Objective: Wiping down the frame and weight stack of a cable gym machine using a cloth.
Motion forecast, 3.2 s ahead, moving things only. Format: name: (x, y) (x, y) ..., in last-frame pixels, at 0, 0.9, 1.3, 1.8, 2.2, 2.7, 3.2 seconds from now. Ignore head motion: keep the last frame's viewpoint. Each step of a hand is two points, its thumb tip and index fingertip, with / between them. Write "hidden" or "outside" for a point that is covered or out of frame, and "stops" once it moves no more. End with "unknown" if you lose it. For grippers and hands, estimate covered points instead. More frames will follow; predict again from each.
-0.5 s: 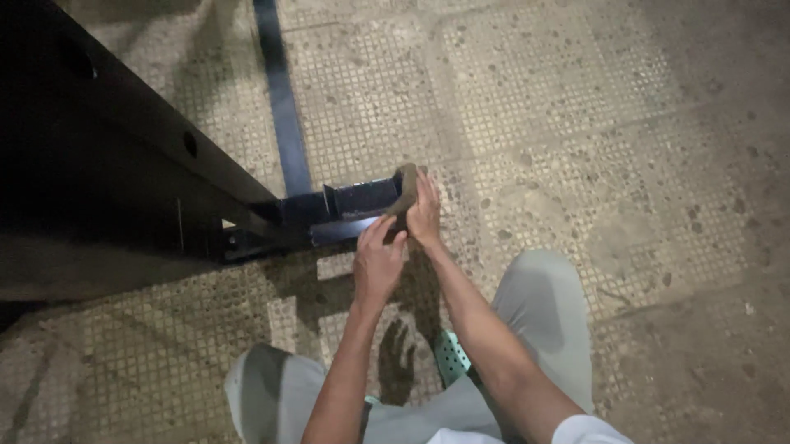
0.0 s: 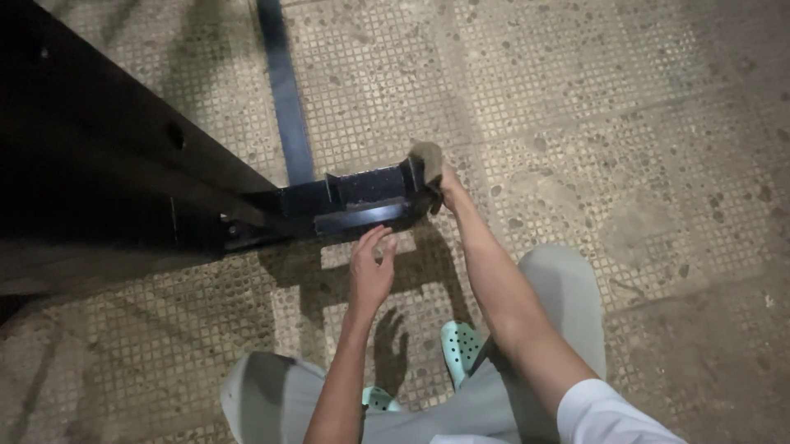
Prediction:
olive-brown cloth: (426, 164) (453, 191) (438, 204) (365, 223) (321, 234) (377, 220) hidden
left hand: (392, 240)/(388, 230) (405, 251)/(399, 244) (392, 243)/(388, 235) (366, 268)/(359, 258) (347, 284)/(338, 274) (356, 267)/(345, 258) (332, 264)/(329, 256)
right hand: (431, 158)/(422, 162) (442, 177)/(426, 164) (437, 183)/(418, 179) (384, 222)/(388, 216) (322, 232)/(322, 222) (332, 239)/(330, 225) (323, 249)/(323, 242)

